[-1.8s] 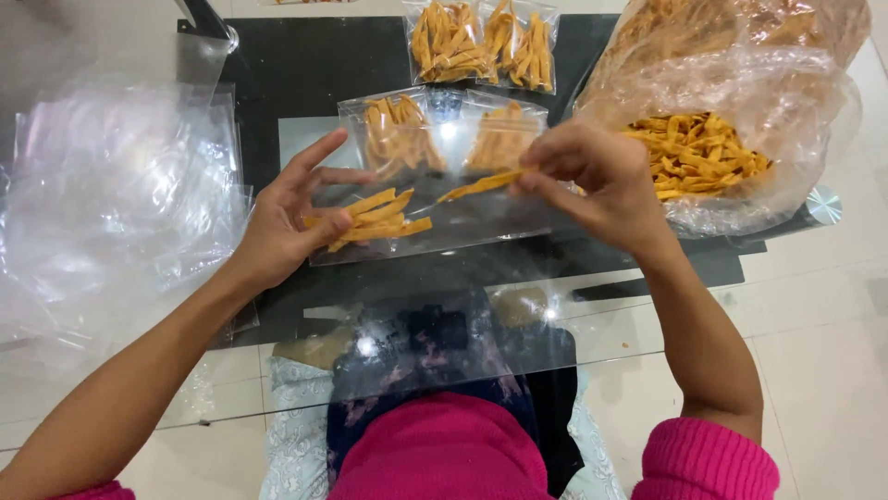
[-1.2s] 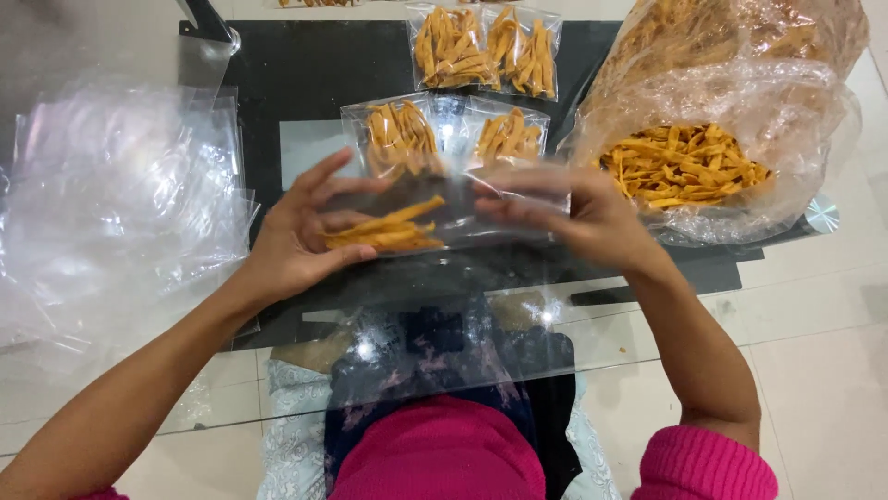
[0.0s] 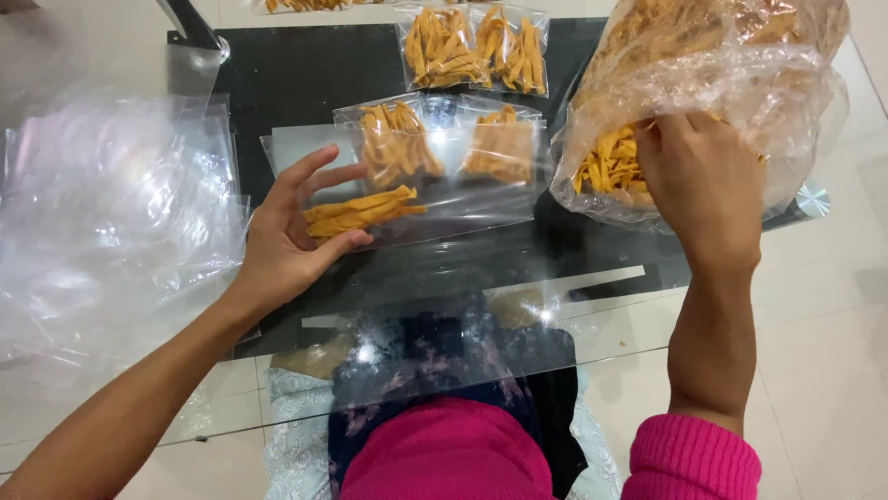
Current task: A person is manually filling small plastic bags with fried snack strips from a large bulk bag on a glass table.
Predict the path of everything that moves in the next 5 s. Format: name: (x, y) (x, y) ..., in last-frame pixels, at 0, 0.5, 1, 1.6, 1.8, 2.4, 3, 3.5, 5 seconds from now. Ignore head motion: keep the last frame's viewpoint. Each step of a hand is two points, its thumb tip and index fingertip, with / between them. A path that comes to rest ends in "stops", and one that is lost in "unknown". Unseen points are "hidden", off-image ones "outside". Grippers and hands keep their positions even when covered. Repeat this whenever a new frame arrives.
small clear plastic bag: (405, 183) (410, 191) (425, 213) (437, 239) (439, 233) (392, 157) (412, 189) (417, 197) (445, 244)
fried snack strip: hidden (590, 164) (481, 183) (431, 236) (422, 230) hidden hidden hidden hidden
fried snack strip: hidden hidden hidden hidden hidden hidden hidden (511, 199) (409, 248)
left hand: (366, 238)/(339, 150) (365, 242)/(334, 149) (371, 257)/(343, 156) (384, 280)/(394, 201) (381, 275)/(388, 194) (340, 221)/(320, 143) (359, 238)/(354, 176) (363, 245)/(355, 172) (381, 265)/(389, 205)
right hand: (645, 130)/(660, 135) (630, 156)/(623, 157) (531, 210)/(526, 182) (482, 242)/(446, 205) (496, 236)/(456, 207) (647, 149)/(624, 174) (633, 149)/(628, 143) (528, 207)/(531, 188) (493, 258)/(441, 218)

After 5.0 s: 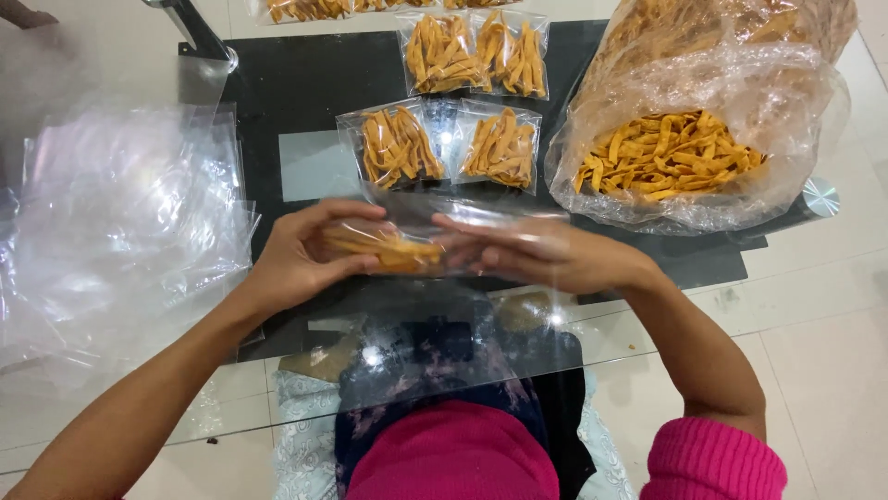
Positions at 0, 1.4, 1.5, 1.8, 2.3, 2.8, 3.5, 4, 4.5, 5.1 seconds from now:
small clear plastic bag: (441, 243) (411, 175) (411, 174) (413, 176) (411, 180) (410, 172) stops
short fried snack strip: hidden hidden hidden hidden (679, 181) (518, 356) (497, 353) hidden hidden hidden
left hand: (380, 265)/(387, 206) (355, 230)/(341, 170) (357, 231)/(342, 170) (358, 233)/(345, 171) (361, 236)/(347, 174) (360, 232)/(345, 173) (362, 234)/(341, 167) (356, 229)/(341, 170) (357, 229)/(344, 169) (368, 237)/(349, 166)
right hand: (487, 256)/(436, 218) (608, 126)/(623, 134) (614, 121)/(628, 141) (632, 118)/(642, 134) (654, 135)/(666, 148) (578, 162)/(588, 163) (522, 339)/(523, 339) (681, 141)/(667, 155) (674, 123)/(678, 150) (679, 87)/(672, 108)

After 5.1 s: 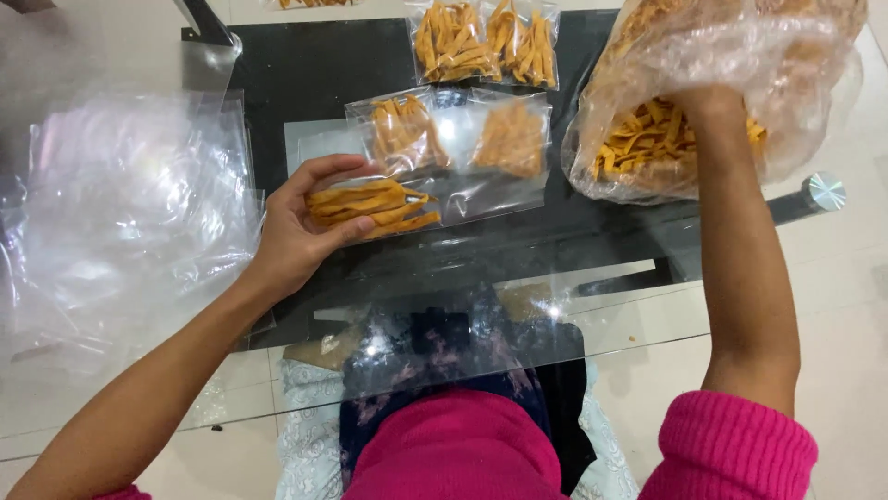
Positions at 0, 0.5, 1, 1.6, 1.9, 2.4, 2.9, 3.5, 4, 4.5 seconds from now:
small clear plastic bag: (419, 164) (414, 177) (416, 171) (426, 173) (436, 197) (455, 232) (394, 140) (419, 144) (410, 145) (410, 150)
long bent fried snack strip: hidden hidden hidden (491, 173) (446, 179) (399, 180) (341, 134) (352, 141) stops
left hand: (383, 226)/(364, 155) (380, 231)/(361, 160) (375, 228)/(363, 167) (371, 233)/(356, 167) (385, 243)/(370, 169) (390, 262)/(405, 188) (352, 200)/(323, 131) (365, 208)/(339, 140) stops
right hand: (690, 78)/(682, 100) (665, 67)/(663, 90) (702, 136)/(703, 123) (537, 181)/(534, 160) (496, 216)/(481, 186) (474, 260)/(424, 217) (609, 158)/(587, 151) (622, 123)/(638, 153) (643, 107)/(637, 137) (655, 88)/(653, 116)

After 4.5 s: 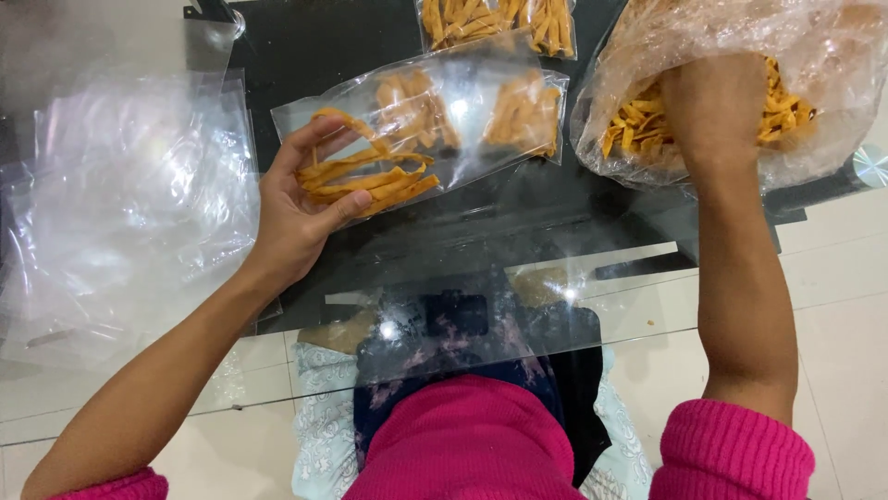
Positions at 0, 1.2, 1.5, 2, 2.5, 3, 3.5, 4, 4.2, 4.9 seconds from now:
small clear plastic bag: (416, 129) (418, 127) (417, 128) (417, 128) (419, 130) (423, 135) (431, 139) (440, 151) (445, 164) (374, 76)
long bent fried snack strip: (351, 122) (353, 121) (353, 121) (352, 121) (352, 122) (356, 126) (365, 130) (373, 140) (384, 148) (310, 108)
curved fried snack strip: hidden hidden hidden hidden hidden hidden (681, 112) (514, 129) (481, 148) (375, 81)
left hand: (372, 195)/(339, 118) (371, 197)/(344, 126) (371, 197)/(344, 126) (372, 196)/(345, 127) (372, 198)/(344, 126) (371, 200)/(346, 129) (374, 205)/(354, 133) (376, 215)/(355, 130) (378, 224)/(363, 137) (324, 170)/(296, 89)
right hand: (687, 54)/(683, 86) (657, 59)/(665, 91) (675, 54)/(677, 53) (699, 59)/(695, 95) (707, 74)/(720, 88) (664, 96)/(672, 107) (720, 88)/(723, 94) (563, 134)/(566, 120) (536, 143)/(555, 136) (610, 108)/(578, 87)

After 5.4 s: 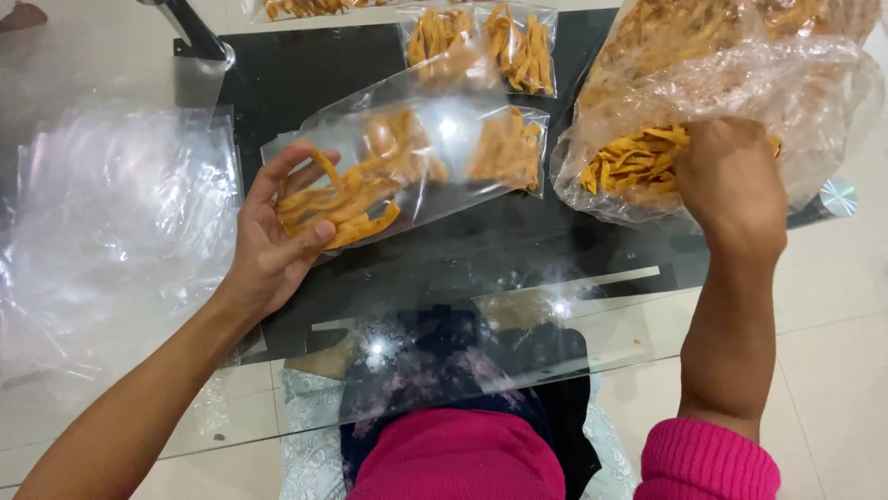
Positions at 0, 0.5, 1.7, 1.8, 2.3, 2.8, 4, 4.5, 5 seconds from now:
small clear plastic bag: (402, 150) (407, 167) (409, 166) (410, 166) (410, 169) (411, 172) (424, 197) (432, 213) (430, 213)
long bent fried snack strip: (326, 164) (328, 168) (335, 169) (336, 169) (337, 172) (340, 175) (353, 188) (366, 197) (364, 201)
curved fried snack strip: (388, 161) (389, 178) (390, 181) (391, 181) (391, 184) (392, 189) (419, 222) (424, 228) (431, 245)
curled fried snack strip: hidden hidden hidden hidden hidden (624, 161) (510, 172) (485, 234) (473, 192)
left hand: (331, 227)/(311, 151) (339, 234)/(320, 161) (345, 234)/(326, 163) (345, 234)/(326, 163) (344, 235)/(327, 167) (350, 241)/(331, 171) (359, 255)/(343, 183) (371, 269)/(355, 181) (367, 268)/(352, 181)
right hand: (699, 153)/(699, 158) (675, 123)/(697, 145) (689, 110)/(684, 139) (679, 111)/(680, 139) (626, 122)/(652, 139) (638, 182)/(642, 168) (529, 175)/(553, 140) (512, 197)/(512, 182) (525, 188)/(515, 173)

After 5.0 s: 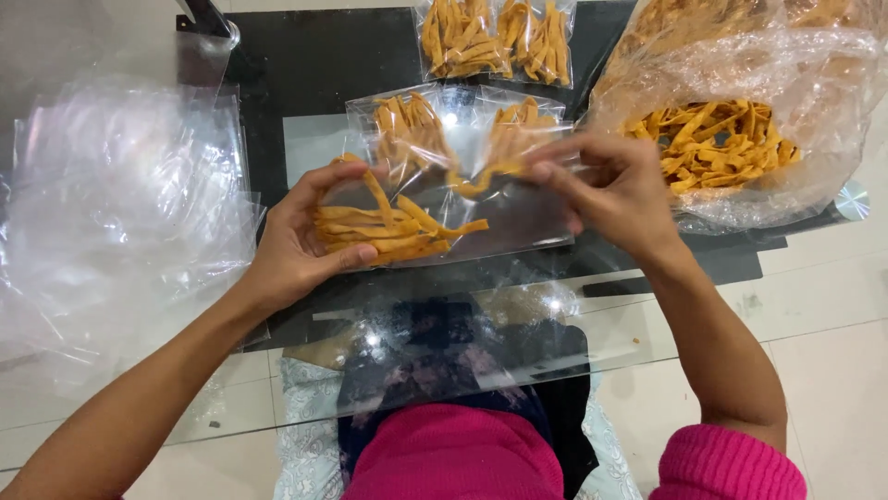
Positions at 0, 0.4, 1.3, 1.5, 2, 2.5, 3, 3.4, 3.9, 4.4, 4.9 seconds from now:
small clear plastic bag: (441, 197) (428, 172) (422, 98) (408, 124) (407, 136) (423, 169) (413, 157) (414, 160) (415, 167) (417, 172) (443, 189)
long bent fried snack strip: (373, 183) (359, 174) hidden hidden (331, 126) (354, 142) (344, 147) (347, 148) (352, 151) (356, 155) (378, 171)
curled fried snack strip: (486, 178) (455, 186) hidden hidden hidden hidden hidden hidden hidden hidden hidden
long fried snack strip: hidden hidden hidden hidden hidden hidden hidden hidden (713, 137) (660, 160) (514, 164)
left hand: (375, 252)/(361, 162) (372, 242)/(333, 136) (357, 231)/(377, 175) (357, 224)/(379, 181) (306, 181)/(301, 136) (310, 183)/(316, 171) (325, 187)/(320, 145) (329, 188)/(326, 150) (336, 192)/(332, 156) (340, 197)/(334, 159) (356, 214)/(356, 176)
right hand: (540, 175)/(531, 159) (509, 184)/(494, 156) (475, 89)/(459, 85) (493, 116)/(465, 109) (626, 184)/(604, 158) (725, 152)/(712, 133) (715, 124)/(703, 130) (666, 137)/(687, 123) (751, 139)/(804, 149) (730, 145)/(761, 141) (576, 165)/(573, 163)

